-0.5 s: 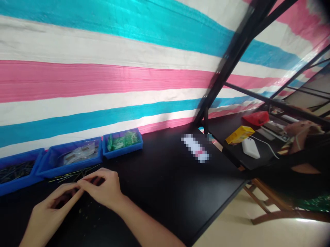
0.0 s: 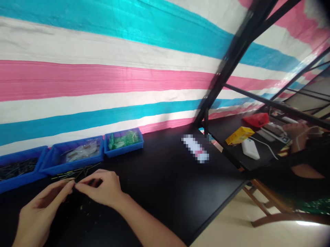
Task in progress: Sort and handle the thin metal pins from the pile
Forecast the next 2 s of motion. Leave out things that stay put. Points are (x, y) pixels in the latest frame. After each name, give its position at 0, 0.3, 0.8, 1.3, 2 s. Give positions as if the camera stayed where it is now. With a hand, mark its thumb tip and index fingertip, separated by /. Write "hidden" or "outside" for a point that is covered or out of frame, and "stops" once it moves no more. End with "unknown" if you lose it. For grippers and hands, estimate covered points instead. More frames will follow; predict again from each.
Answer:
thin metal pin: (75, 182) (74, 182) (81, 181) (77, 181) (47, 182)
right hand: (77, 187)/(78, 182) (78, 184)/(79, 180) (82, 179)/(82, 177) (82, 181)/(82, 179) (75, 186)/(77, 183)

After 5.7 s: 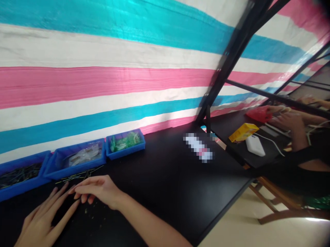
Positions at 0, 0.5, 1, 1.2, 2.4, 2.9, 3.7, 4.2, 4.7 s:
thin metal pin: hidden hidden hidden hidden hidden hidden (79, 185) (71, 189) (53, 193)
right hand: (76, 191)/(72, 193) (75, 192)/(68, 195) (72, 195)/(67, 198) (72, 196)/(65, 201) (74, 195)/(67, 197) (74, 193)/(69, 196) (78, 183)/(76, 184) (74, 190)/(75, 192) (72, 193)/(72, 195)

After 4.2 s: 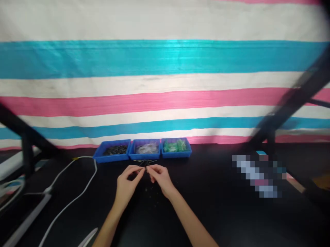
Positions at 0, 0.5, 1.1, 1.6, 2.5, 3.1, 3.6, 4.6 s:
thin metal pin: (145, 167) (137, 166) hidden hidden hidden hidden hidden hidden
left hand: (144, 171)/(144, 170) (134, 166)/(134, 165) (137, 167)/(135, 165) (139, 170)/(141, 171) (147, 172)/(146, 170) (146, 171)/(146, 168) (144, 169)/(144, 168) (118, 150)/(110, 144)

